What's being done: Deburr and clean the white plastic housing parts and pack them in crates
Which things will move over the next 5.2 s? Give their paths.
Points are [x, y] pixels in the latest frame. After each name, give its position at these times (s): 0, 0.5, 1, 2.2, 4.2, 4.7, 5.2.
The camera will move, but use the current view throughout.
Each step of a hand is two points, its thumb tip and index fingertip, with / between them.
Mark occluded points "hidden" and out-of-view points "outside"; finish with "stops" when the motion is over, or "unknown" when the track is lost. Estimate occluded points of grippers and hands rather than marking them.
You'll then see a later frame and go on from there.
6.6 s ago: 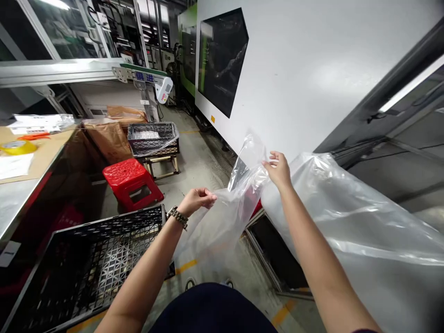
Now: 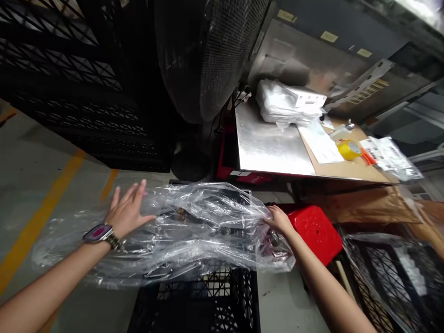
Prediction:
clear plastic liner bag: [187, 231] [195, 232] [202, 233] [202, 255] [178, 244] [188, 227] [188, 227]
red plastic stool: [314, 235] [314, 235] [314, 235] [314, 235] [314, 235] [311, 234] [291, 226]

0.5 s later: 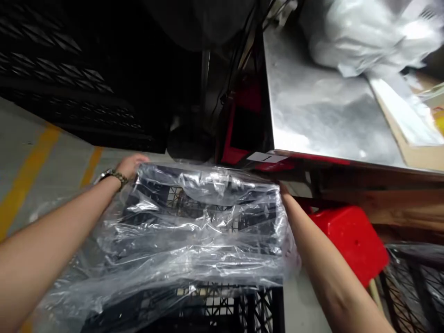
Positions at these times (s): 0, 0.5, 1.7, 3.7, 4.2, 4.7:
clear plastic liner bag: [186, 243] [197, 243] [195, 275] [168, 246] [183, 222] [183, 222]
red plastic stool: [350, 242] [350, 242] [350, 242] [350, 242] [338, 240] [310, 228]

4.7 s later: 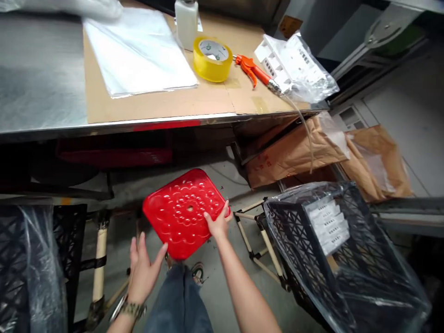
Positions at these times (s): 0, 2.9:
red plastic stool: [186, 213] [82, 235]
left hand: [163, 247]/[142, 234] outside
right hand: [207, 214]/[229, 202] outside

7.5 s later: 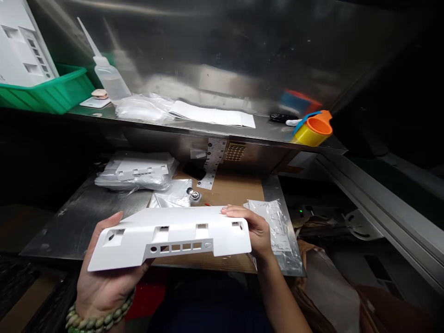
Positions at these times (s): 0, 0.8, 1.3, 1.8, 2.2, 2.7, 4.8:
white plastic housing: [172, 237] [183, 232] [182, 219] [173, 225] [178, 226] [182, 233] [48, 277]
left hand: [123, 219]/[137, 209] [120, 226]/[143, 211] [114, 239]/[136, 210] [94, 274]/[116, 213] [130, 240]/[142, 221] [162, 250]/[165, 242] [39, 298]/[32, 292]
right hand: [231, 223]/[228, 216] [226, 216]/[221, 208] [243, 203]/[227, 202] [235, 219]/[226, 204] [229, 220]/[222, 208] [227, 216]/[221, 206] [194, 196]/[196, 193]

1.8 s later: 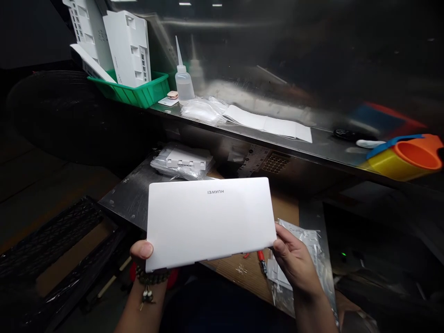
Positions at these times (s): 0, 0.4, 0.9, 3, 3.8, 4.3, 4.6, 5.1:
white plastic housing: [210, 222] [213, 224] [215, 232] [116, 229] [145, 212] [164, 213] [165, 211] [168, 211]
small white wipe: hidden hidden hidden [224, 196] [200, 197] [152, 237] [153, 234] [156, 233]
left hand: [148, 242]/[168, 196] [175, 223]/[183, 208] [197, 242]/[201, 236] [109, 242]/[106, 236] [149, 232]/[145, 219] [165, 234]/[167, 222] [163, 234]/[167, 222] [167, 232]/[169, 222]
right hand: [272, 239]/[263, 218] [264, 236]/[257, 221] [261, 231]/[256, 218] [224, 197]/[227, 195] [200, 200]/[201, 201] [167, 233]/[159, 233] [168, 229]/[161, 230] [170, 229]/[162, 230]

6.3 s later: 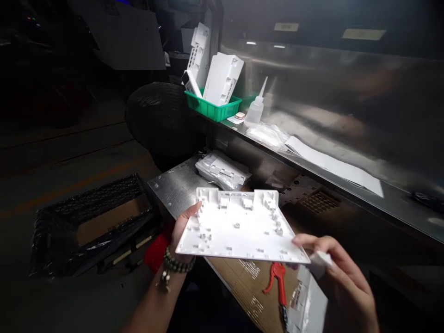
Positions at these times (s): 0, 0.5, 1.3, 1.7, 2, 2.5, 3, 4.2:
white plastic housing: [239, 227] [235, 218] [229, 218] [232, 217] [217, 213] [213, 222] [207, 240] [212, 252]
small white wipe: [319, 263] [210, 259] [204, 257] [202, 251] [282, 238] [276, 239] [286, 212] [226, 225]
left hand: [202, 200]/[225, 208] [219, 203]/[236, 200] [219, 206]/[219, 185] [217, 206]/[230, 199] [187, 201]/[195, 184] [183, 201]/[182, 186] [176, 226]/[179, 203] [223, 241]/[219, 221]
right hand: [327, 259]/[318, 254] [221, 262]/[215, 251] [216, 263]/[208, 257] [217, 259]/[209, 252] [285, 245]/[283, 241] [280, 246]/[276, 240] [294, 221]/[289, 216] [232, 232]/[227, 225]

